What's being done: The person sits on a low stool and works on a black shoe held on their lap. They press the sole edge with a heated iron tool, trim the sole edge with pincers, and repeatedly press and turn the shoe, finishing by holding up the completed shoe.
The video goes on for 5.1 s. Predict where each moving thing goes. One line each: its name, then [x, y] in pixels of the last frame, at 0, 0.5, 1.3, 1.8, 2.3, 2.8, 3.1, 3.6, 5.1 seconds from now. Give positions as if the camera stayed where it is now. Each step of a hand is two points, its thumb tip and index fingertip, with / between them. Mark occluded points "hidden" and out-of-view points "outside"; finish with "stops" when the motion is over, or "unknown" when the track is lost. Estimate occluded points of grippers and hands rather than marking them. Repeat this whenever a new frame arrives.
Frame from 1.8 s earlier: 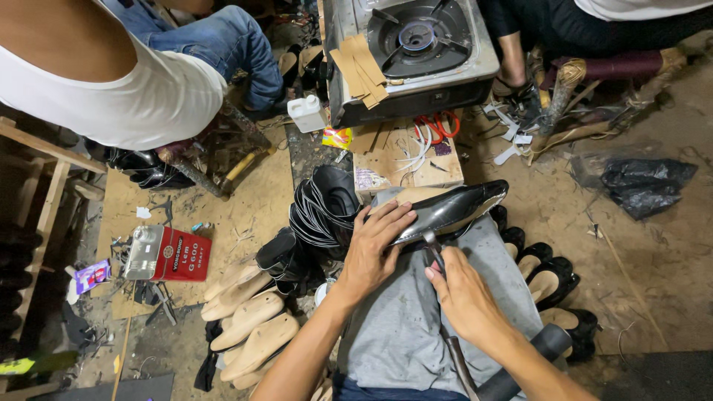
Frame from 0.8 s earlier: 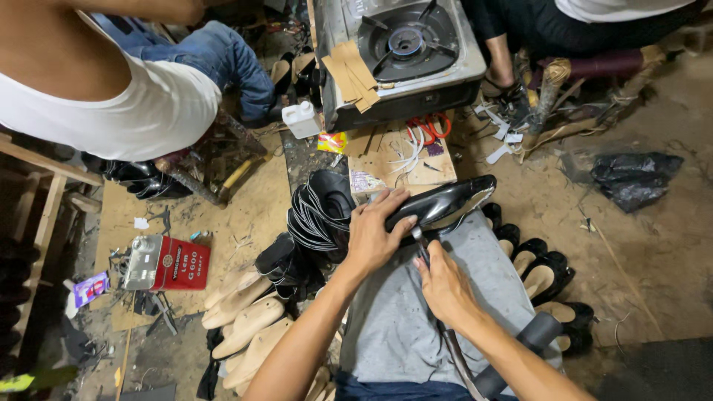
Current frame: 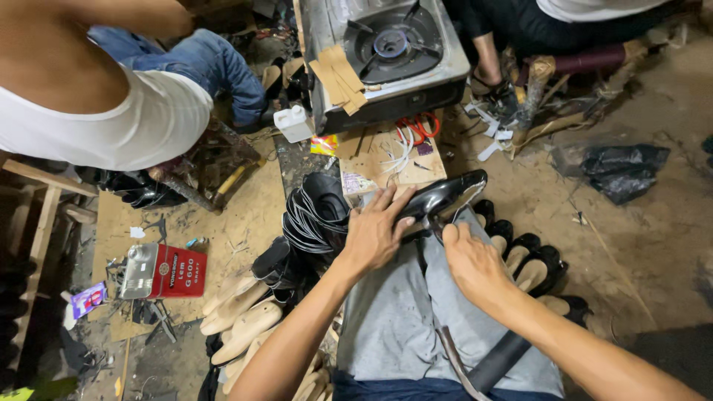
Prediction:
black shoe on a wooden last: [432, 200] [435, 202] [440, 199] [440, 203] [442, 205] [424, 217] [426, 216] [427, 216] [427, 209]
metal pincers with dark handles: [438, 229] [455, 219] [465, 219] [423, 353] [440, 347] stops
iron cobbler's hammer with black handle: [487, 372] [487, 372] [487, 372] [487, 372] [519, 377] [610, 241] [518, 214] [483, 227] [426, 228]
left hand: [414, 223]/[413, 187] [420, 216]/[420, 178] [441, 202]/[436, 175] [445, 204]/[428, 191] [450, 211]/[431, 194] [419, 234]/[426, 198] [418, 231]/[422, 198] [420, 230]/[426, 199] [390, 227]/[387, 197]
right hand: [457, 250]/[454, 242] [472, 241]/[469, 232] [479, 239]/[474, 225] [473, 373]/[465, 351] [525, 385]/[517, 369] [558, 276]/[568, 255] [485, 243]/[495, 236] [461, 256]/[457, 247] [420, 249]/[424, 237]

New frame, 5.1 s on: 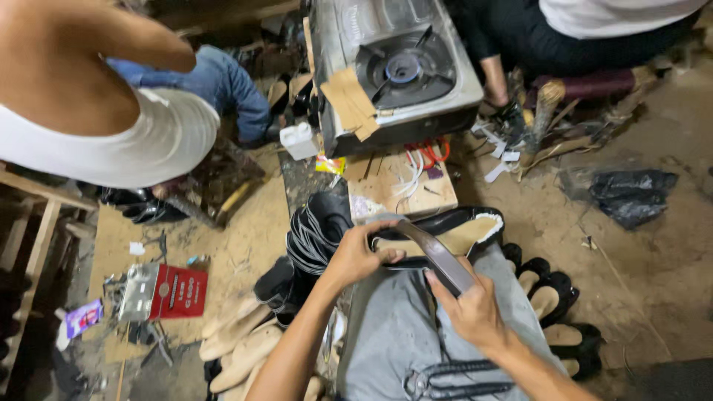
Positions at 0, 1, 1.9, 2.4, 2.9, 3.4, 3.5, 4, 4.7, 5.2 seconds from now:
black shoe on a wooden last: [440, 236] [443, 237] [439, 239] [440, 241] [441, 249] [448, 267] [440, 268] [423, 242] [446, 246] [441, 243]
metal pincers with dark handles: [451, 381] [451, 381] [451, 381] [451, 381] [451, 381] [451, 381] [451, 381] [437, 389] [459, 304] [451, 289]
iron cobbler's hammer with black handle: [443, 262] [446, 264] [486, 267] [528, 243] [547, 257] outside stops
left hand: [401, 254]/[398, 223] [403, 251]/[400, 221] [402, 256]/[400, 226] [403, 258]/[401, 227] [404, 276]/[391, 232] [405, 296]/[389, 256] [404, 294]/[389, 257] [417, 282]/[402, 245] [414, 275]/[422, 246] [408, 275]/[420, 244]
right hand: [433, 279]/[437, 267] [437, 280]/[443, 271] [469, 278]/[478, 262] [507, 258]/[514, 257] [538, 288]/[540, 299] [522, 314]/[530, 279] [485, 302]/[481, 252] [445, 393]/[441, 360] [456, 319]/[450, 309] [439, 297]/[449, 294]

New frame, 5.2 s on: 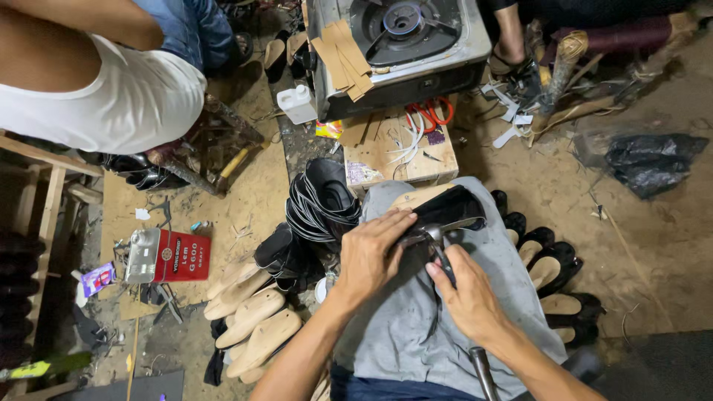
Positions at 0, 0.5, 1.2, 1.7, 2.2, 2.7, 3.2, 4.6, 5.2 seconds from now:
black shoe on a wooden last: [435, 212] [436, 204] [446, 201] [456, 195] [437, 211] [431, 216] [432, 214] [437, 209] [436, 205]
metal pincers with dark handles: [442, 258] [433, 244] [457, 223] [472, 239] [460, 290] [429, 268] [419, 263] [423, 253] [422, 251]
left hand: [400, 244]/[412, 213] [418, 219]/[413, 191] [439, 210]/[442, 179] [457, 201]/[457, 176] [420, 246]/[420, 207] [395, 262]/[401, 218] [395, 257]/[401, 212] [400, 237]/[400, 205] [406, 230]/[406, 200]
right hand: [431, 267]/[442, 263] [424, 255]/[435, 247] [483, 249]/[478, 237] [483, 267]/[484, 259] [442, 296]/[436, 293] [418, 280]/[424, 265] [417, 274]/[428, 264] [428, 273]/[438, 267] [426, 265]/[439, 259]

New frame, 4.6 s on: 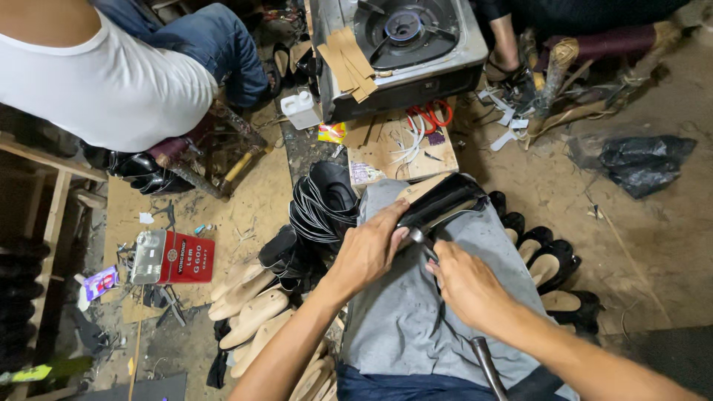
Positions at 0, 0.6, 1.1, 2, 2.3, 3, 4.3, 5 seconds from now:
black shoe on a wooden last: [440, 203] [439, 201] [437, 203] [446, 221] [451, 221] [451, 219] [443, 217] [442, 215]
metal pincers with dark handles: [427, 247] [427, 244] [422, 281] [422, 344] stops
iron cobbler's hammer with black handle: [518, 388] [518, 388] [518, 388] [564, 364] [626, 311] [466, 287] [460, 253] [431, 259]
left hand: [405, 230]/[405, 200] [410, 225]/[410, 196] [415, 220]/[412, 191] [417, 256]/[411, 219] [425, 257]/[420, 219] [419, 257]/[415, 225] [417, 252]/[408, 227] [413, 253]/[411, 227]
right hand: [431, 267]/[441, 262] [429, 260]/[441, 254] [419, 307]/[427, 299] [588, 380]/[570, 354] [566, 329]/[563, 287] [447, 283]/[459, 264] [461, 260]/[470, 252] [444, 278]/[436, 266]

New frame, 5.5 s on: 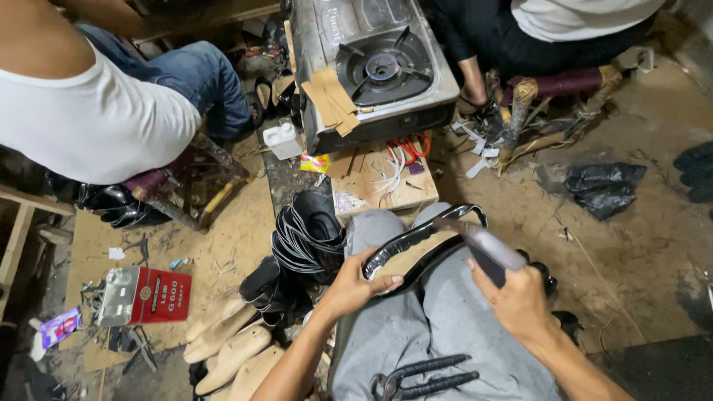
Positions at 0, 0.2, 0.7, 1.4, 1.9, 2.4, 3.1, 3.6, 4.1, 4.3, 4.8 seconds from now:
black shoe on a wooden last: [423, 247] [421, 247] [428, 241] [424, 244] [438, 267] [397, 262] [406, 261] [477, 260] [429, 282] [430, 272] [406, 251]
iron cobbler's hammer with black handle: [488, 251] [495, 252] [442, 309] [453, 344] hidden hidden hidden hidden hidden hidden hidden
left hand: [400, 281]/[394, 256] [400, 281]/[393, 257] [399, 281]/[396, 255] [391, 284]/[388, 242] [377, 284]/[405, 261] [342, 227]/[382, 212] [353, 177]/[408, 183] [369, 218]/[389, 226] [429, 261]/[406, 219] [432, 260]/[407, 213] [402, 269]/[386, 216]
right hand: [473, 269]/[478, 263] [482, 266]/[484, 255] [430, 299]/[433, 280] [474, 333]/[472, 315] [472, 259]/[471, 236] [429, 290]/[436, 266] [412, 322]/[440, 283] [487, 291]/[526, 226] [436, 254]/[439, 251] [431, 243]/[440, 232] [419, 283]/[422, 225]

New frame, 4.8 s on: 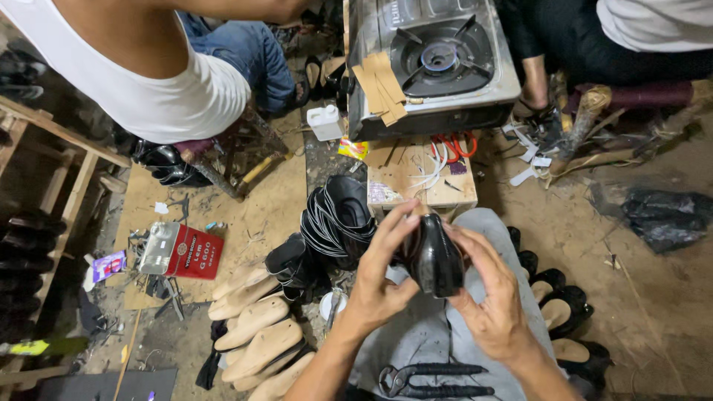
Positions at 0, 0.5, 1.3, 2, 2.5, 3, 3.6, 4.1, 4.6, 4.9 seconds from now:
black shoe on a wooden last: [435, 254] [432, 300] [494, 44] [475, 36] [468, 26] [480, 45] [462, 28] [461, 198] [470, 257] [470, 259]
left hand: [427, 272]/[420, 215] [397, 192]/[432, 219] [424, 237]/[437, 234] [424, 237]/[436, 233] [424, 236]/[437, 233] [424, 236]/[437, 233] [422, 238]/[435, 234] [385, 189]/[394, 173] [435, 219]/[435, 218] [498, 268]/[461, 207]
right hand: [443, 289]/[455, 230] [459, 327]/[428, 301] [475, 33]/[479, 50] [449, 33]/[494, 26] [493, 52]/outside [452, 41]/[486, 40] [452, 66]/[492, 8] [468, 248]/[501, 189] [468, 308]/[503, 243] [486, 306]/[474, 260]

